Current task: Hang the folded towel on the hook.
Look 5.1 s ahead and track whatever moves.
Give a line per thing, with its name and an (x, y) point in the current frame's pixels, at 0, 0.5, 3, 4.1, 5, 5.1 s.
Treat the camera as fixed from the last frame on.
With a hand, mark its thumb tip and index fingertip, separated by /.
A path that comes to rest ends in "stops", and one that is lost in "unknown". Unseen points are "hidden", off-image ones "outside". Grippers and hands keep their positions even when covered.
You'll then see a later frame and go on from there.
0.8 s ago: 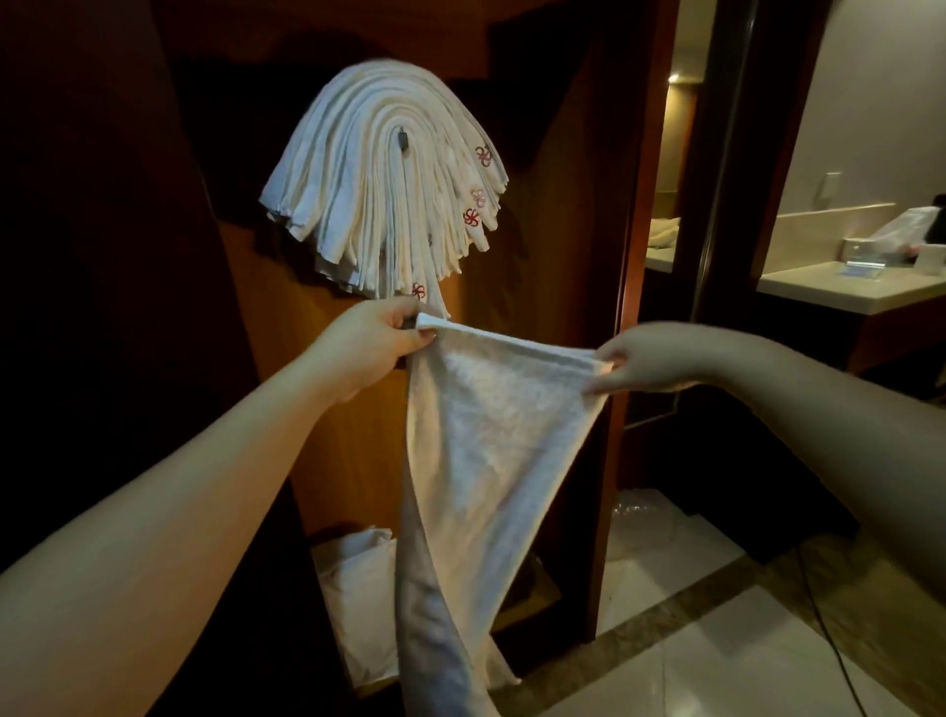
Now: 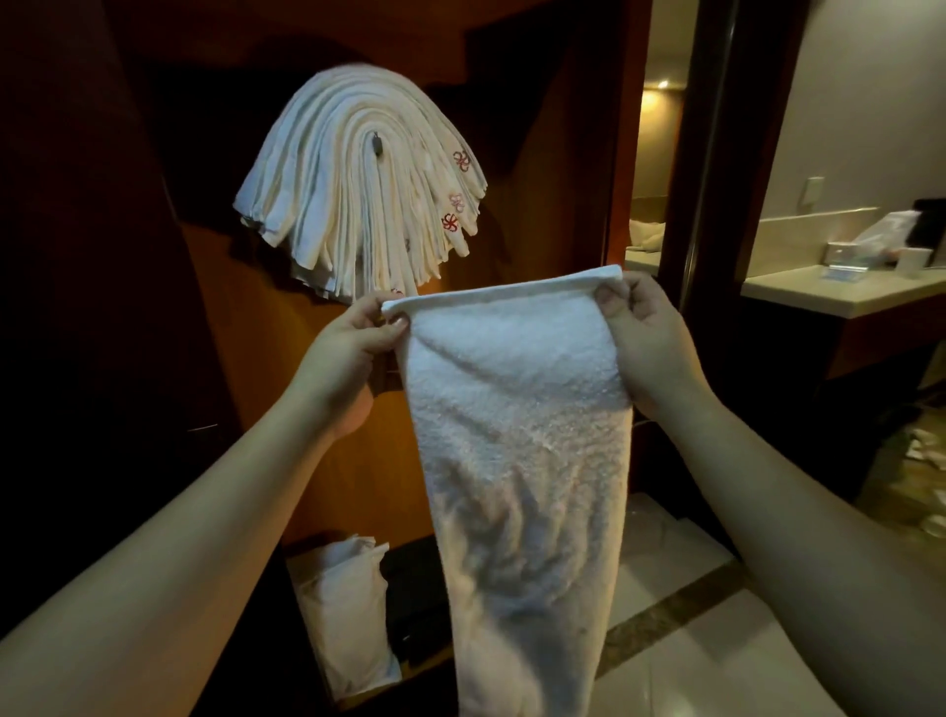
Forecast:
white towel with flower embroidery: (525, 540) (515, 543) (554, 578) (538, 557) (477, 505) (480, 502)
left hand: (410, 323)/(423, 310) (435, 316)/(451, 306) (496, 350)/(515, 347) (528, 387)/(534, 391) (450, 316)/(434, 320) (452, 308)/(441, 312)
right hand: (594, 277)/(588, 275) (607, 291)/(569, 283) (572, 402)/(540, 376) (615, 322)/(575, 317) (498, 486)/(498, 476) (514, 469)/(510, 467)

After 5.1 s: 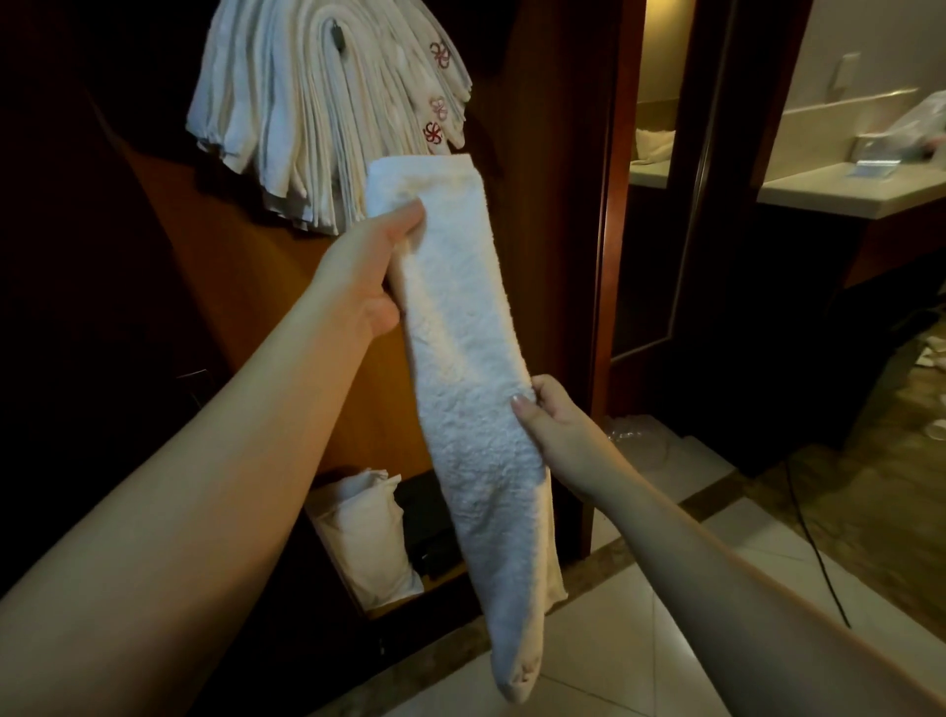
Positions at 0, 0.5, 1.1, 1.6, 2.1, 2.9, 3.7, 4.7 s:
white towel with flower embroidery: (476, 429) (504, 437) (478, 454) (514, 267) (521, 190) (515, 188) (534, 238) (536, 216)
left hand: (431, 217)/(420, 224) (447, 202)/(448, 211) (430, 280)/(446, 315) (507, 367)/(465, 318) (453, 357)/(452, 345) (439, 375)/(433, 357) (322, 361)/(323, 324) (394, 446)/(385, 416)
right hand: (510, 392)/(506, 391) (530, 454)/(484, 434) (494, 428)/(472, 418) (501, 237)/(489, 258) (509, 129)/(509, 157) (527, 127)/(518, 146) (627, 172)/(632, 177) (610, 161)/(590, 167)

